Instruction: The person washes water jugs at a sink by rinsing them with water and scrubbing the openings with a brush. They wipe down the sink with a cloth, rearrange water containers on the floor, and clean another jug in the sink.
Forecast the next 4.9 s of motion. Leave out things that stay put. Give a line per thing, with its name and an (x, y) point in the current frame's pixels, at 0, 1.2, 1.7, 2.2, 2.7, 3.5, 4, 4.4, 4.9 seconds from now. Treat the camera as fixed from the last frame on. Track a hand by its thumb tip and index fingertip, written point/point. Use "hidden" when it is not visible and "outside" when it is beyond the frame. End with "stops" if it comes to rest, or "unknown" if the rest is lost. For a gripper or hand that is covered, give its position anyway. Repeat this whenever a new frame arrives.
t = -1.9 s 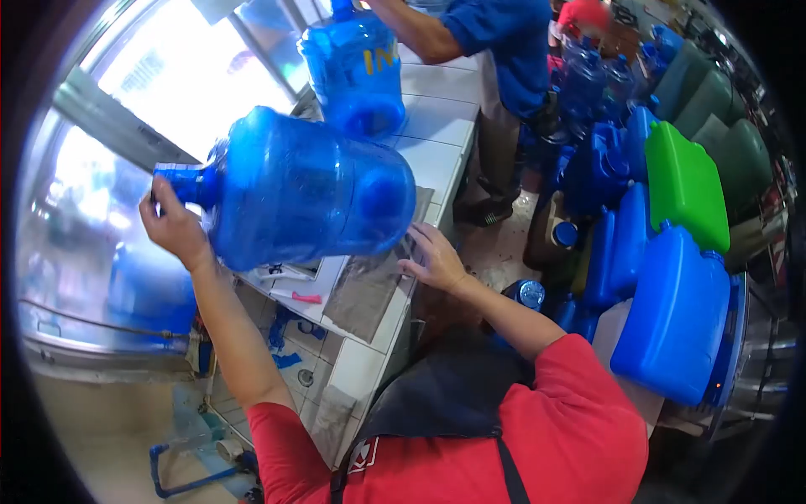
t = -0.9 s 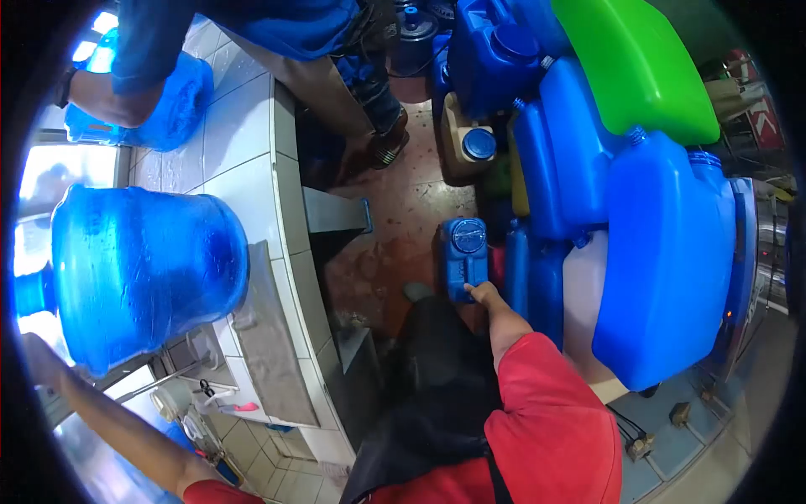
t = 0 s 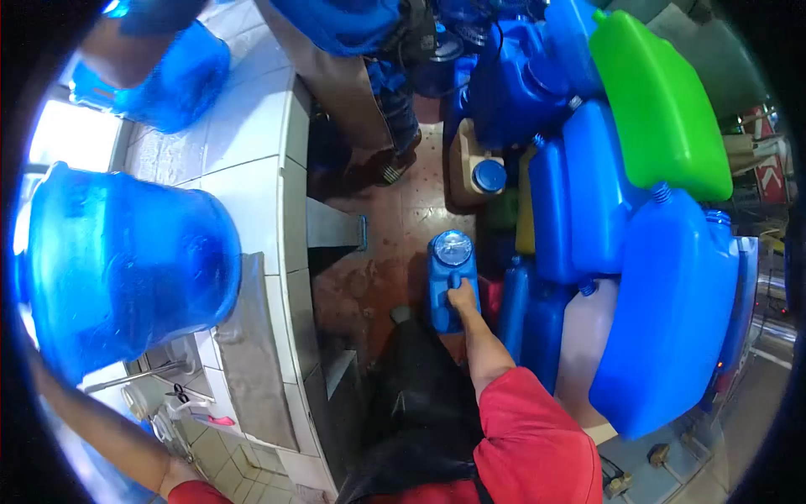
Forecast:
rectangular blue jug with handle: (452, 282) (209, 460) outside outside (246, 496) (247, 497) (247, 494) (237, 493) (237, 496)
large round blue lid: (451, 248) hidden outside outside (226, 497) (227, 500) (227, 496) stops

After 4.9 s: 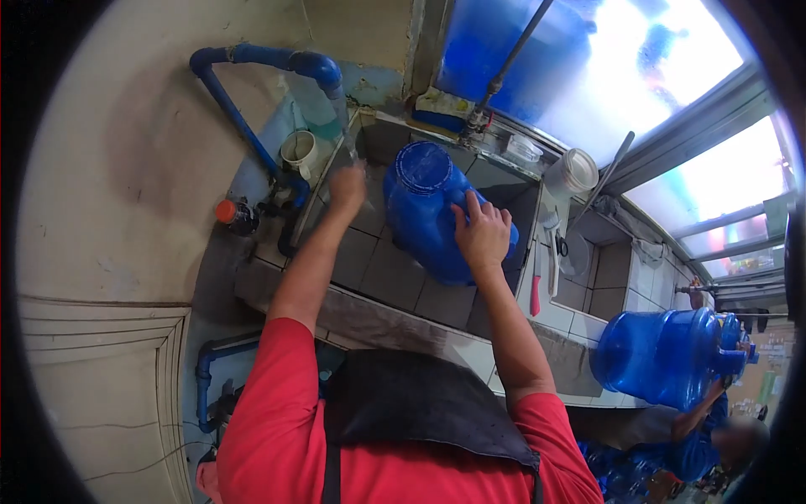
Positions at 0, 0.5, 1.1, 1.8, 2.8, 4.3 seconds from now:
rectangular blue jug with handle: (438, 220) (428, 217) (426, 224) (427, 231) (454, 271) (440, 254)
large round blue lid: (422, 166) (403, 152) (403, 152) (395, 158) (349, 135) (346, 207)
left hand: (366, 174)/(359, 173) (404, 177)/(377, 162) (403, 183)/(376, 184) (393, 183)/(369, 186) (359, 109)/(344, 106) (346, 194)/(324, 208)
right hand: (457, 207)/(471, 193) (433, 191)/(447, 184) (433, 191)/(449, 185) (425, 196)/(442, 183) (454, 303)/(454, 289) (347, 157)/(350, 174)

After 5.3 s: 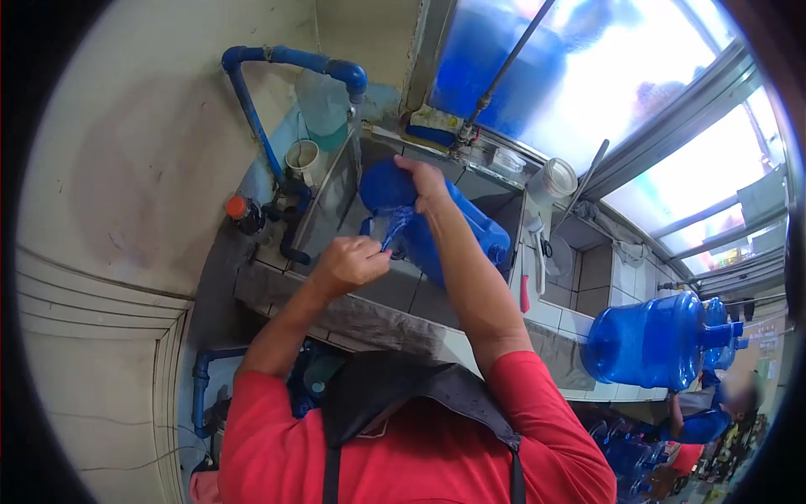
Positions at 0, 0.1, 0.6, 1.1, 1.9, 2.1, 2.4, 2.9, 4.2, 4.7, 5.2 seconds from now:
rectangular blue jug with handle: (453, 236) (453, 236) (443, 230) (448, 228) (425, 219) (402, 212) (393, 216) (393, 216) (402, 209) (409, 209) (386, 224)
large round blue lid: (385, 186) (418, 151) (444, 212) (438, 212) (428, 211) (403, 207) (363, 184) (324, 172) (387, 170) (388, 160) (395, 130)
blue plastic seal wrapper: (395, 227) (387, 252) hidden hidden (289, 261) (268, 331) (309, 434) hidden hidden hidden hidden
left hand: (385, 260)/(375, 268) (385, 285)/(376, 290) (388, 201)/(381, 202) (430, 192)/(416, 200) (278, 271)/(277, 257) (263, 346)/(261, 331) (301, 418)/(296, 417) (310, 449)/(301, 450) (385, 191)/(388, 147) (395, 178)/(392, 138) (403, 148)/(379, 111)
right hand: (399, 156)/(398, 162) (434, 139)/(428, 143) (441, 217)/(450, 212) (427, 236)/(440, 228) (426, 201)/(440, 193) (408, 185)/(420, 181) (362, 162)/(377, 154) (327, 149)/(341, 141) (414, 198)/(428, 188) (414, 195)/(427, 187) (364, 211)/(385, 216)

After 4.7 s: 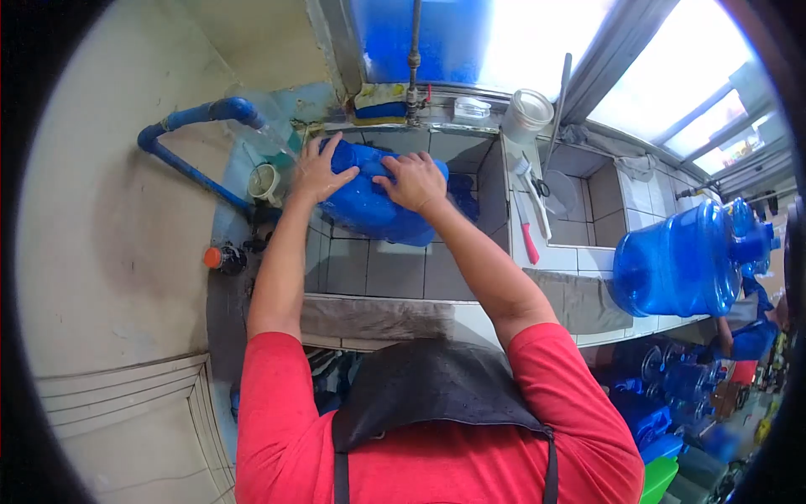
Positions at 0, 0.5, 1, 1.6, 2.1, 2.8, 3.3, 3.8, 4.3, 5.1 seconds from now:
rectangular blue jug with handle: (378, 195) (358, 219) (357, 215) (358, 223) (353, 225) (349, 225) (348, 225) (355, 234) (347, 227) (351, 226)
large round blue lid: (338, 156) (330, 126) (423, 164) (565, 294) stops
white scrub brush: (533, 197) (533, 197) (533, 197) (533, 197) (531, 188) (361, 178) (346, 157) (281, 195) (318, 168) (322, 178)
left hand: (354, 170)/(337, 132) (349, 138)/(313, 112) (400, 150)/(408, 148) (350, 177)/(326, 139) (356, 202)/(297, 186) (358, 206)/(301, 205) (361, 207)/(303, 208) stops
right hand: (375, 181)/(388, 168) (330, 216)/(356, 210) (463, 180)/(459, 183) (580, 286)/(588, 272) (540, 210)/(549, 207) (386, 193)/(382, 182) (362, 169)/(365, 167) (296, 186)/(302, 184) (335, 154)/(339, 151) (317, 165)/(320, 156)

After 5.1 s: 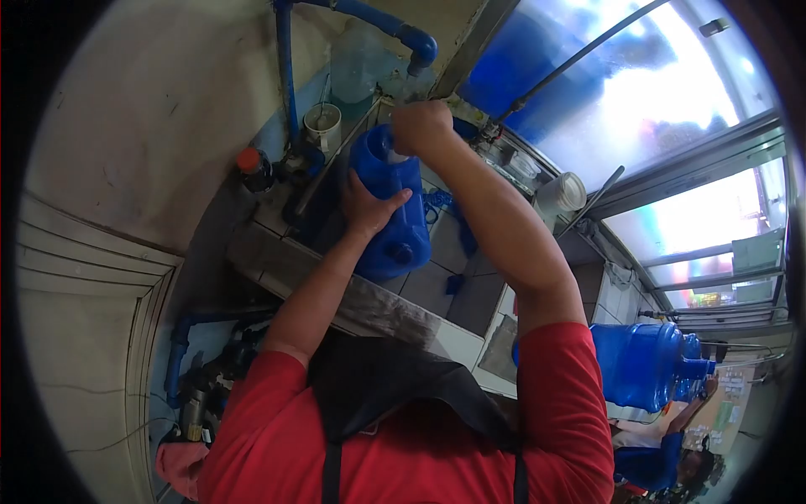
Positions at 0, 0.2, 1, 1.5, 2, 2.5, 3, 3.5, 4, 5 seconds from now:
rectangular blue jug with handle: (387, 207) (387, 207) (386, 195) (413, 221) (478, 199) (429, 227) (470, 173) (440, 216) (418, 208) (433, 213)
white scrub brush: (398, 151) (386, 127) (540, 264) (528, 256) stops
small dark blue cap: (402, 253) (402, 253) (402, 253) hidden hidden hidden (374, 243) (342, 214) (363, 191) (395, 160)
right hand: (407, 138)/(410, 132) (405, 114)/(410, 110) (542, 274)/(542, 276) (472, 267)/(459, 266) (560, 240)/(538, 222) (526, 215)/(508, 233) (612, 155)/(576, 143) (554, 234)/(523, 231) (487, 184)/(504, 172) (432, 189)/(447, 180)

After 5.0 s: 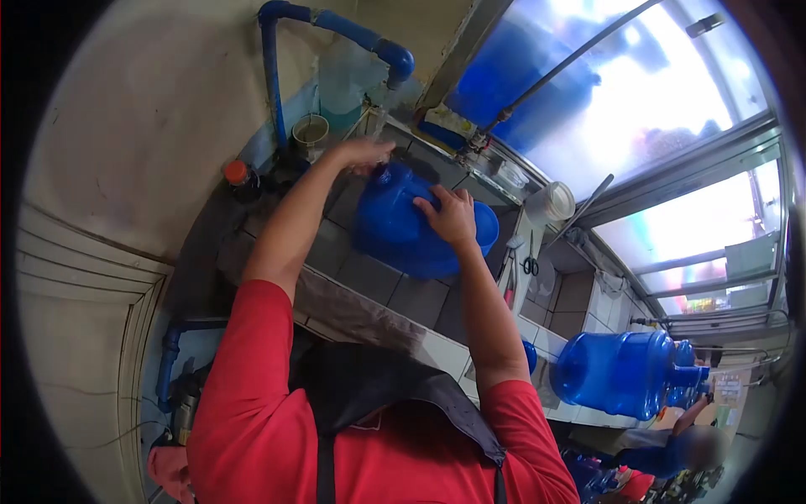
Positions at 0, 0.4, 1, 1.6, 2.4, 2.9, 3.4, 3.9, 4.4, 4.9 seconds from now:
knife with pink handle: (509, 292) (509, 292) (509, 292) (509, 292) (509, 292) (510, 289) (463, 279) (418, 292) stops
small dark blue cap: (380, 171) (378, 174) (383, 175) (371, 176) (342, 162) (379, 216) (406, 232) (402, 233) (402, 239) (401, 242)
left hand: (393, 148)/(379, 168) (375, 166)/(381, 167) (374, 177)/(388, 159) (376, 180)/(382, 168) (363, 160)/(346, 163) (387, 219)/(390, 215) (411, 243)/(411, 223) (402, 238)/(403, 222) (406, 251)/(401, 231) (407, 254)/(398, 233)
right hand: (417, 200)/(432, 191) (412, 199)/(429, 188) (408, 200)/(427, 192) (414, 205)/(433, 190) (520, 277)/(523, 276) (508, 297)/(511, 291) (461, 286)/(447, 283) (422, 296)/(408, 300) stops

